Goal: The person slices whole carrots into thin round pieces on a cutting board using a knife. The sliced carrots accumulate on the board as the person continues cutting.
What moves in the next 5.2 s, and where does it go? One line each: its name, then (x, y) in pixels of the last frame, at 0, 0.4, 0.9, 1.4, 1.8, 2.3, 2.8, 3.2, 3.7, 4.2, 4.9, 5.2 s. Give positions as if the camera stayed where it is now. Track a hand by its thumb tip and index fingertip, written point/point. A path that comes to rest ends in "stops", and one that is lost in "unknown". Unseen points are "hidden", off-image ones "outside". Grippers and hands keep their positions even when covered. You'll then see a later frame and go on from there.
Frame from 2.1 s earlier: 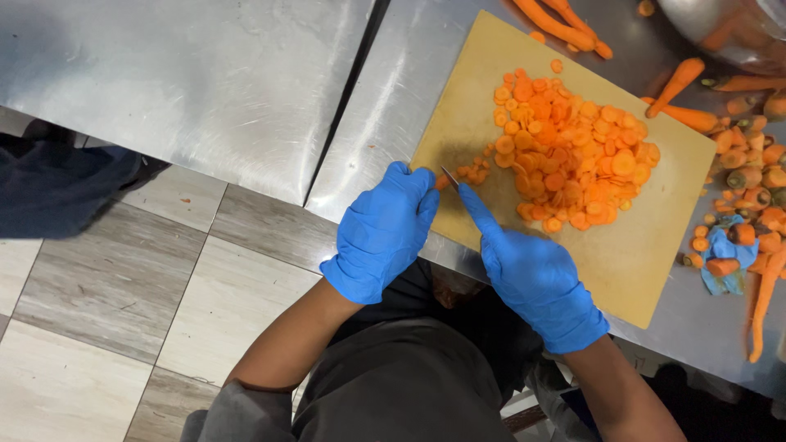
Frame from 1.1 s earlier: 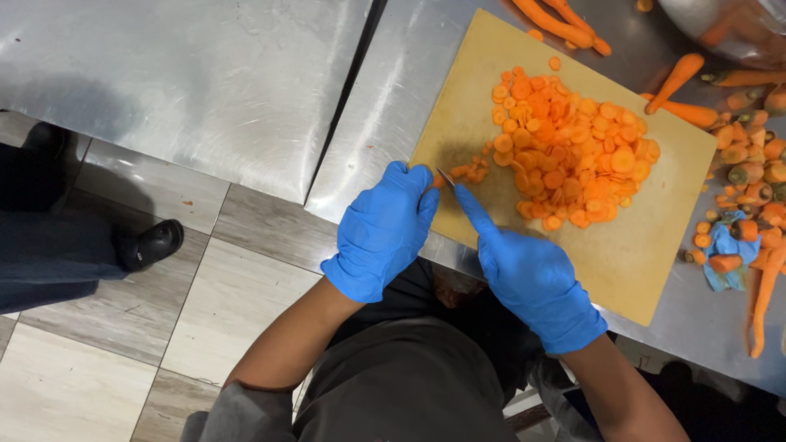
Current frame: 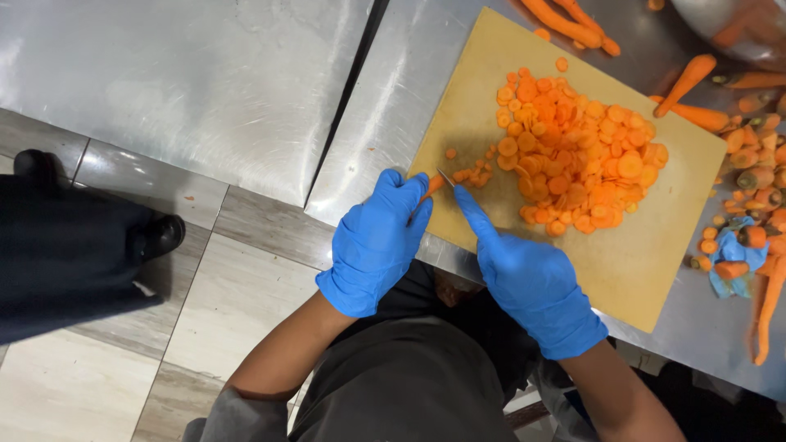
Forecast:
thin peeled carrot: (430, 188) (422, 197) (421, 194) (423, 198) (419, 199) (418, 198) (419, 198) (415, 196) (421, 197) (423, 192) stops

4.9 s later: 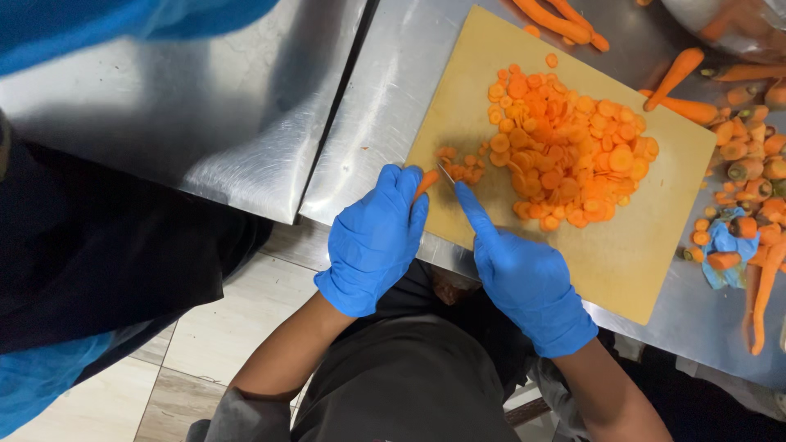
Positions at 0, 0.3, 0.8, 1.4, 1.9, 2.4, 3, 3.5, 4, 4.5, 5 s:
thin peeled carrot: (425, 184) (427, 185) (427, 182) (429, 184) (431, 186) (428, 189) (427, 192) (425, 195) (423, 199) stops
left hand: (424, 202)/(418, 179) (425, 200)/(420, 180) (423, 202)/(419, 170) (424, 205)/(424, 170) (427, 205)/(428, 170) (426, 206)/(426, 178) (429, 205)/(428, 174) (425, 208)/(425, 176) (428, 210)/(427, 182) (431, 210)/(427, 180) (435, 210)/(434, 184)

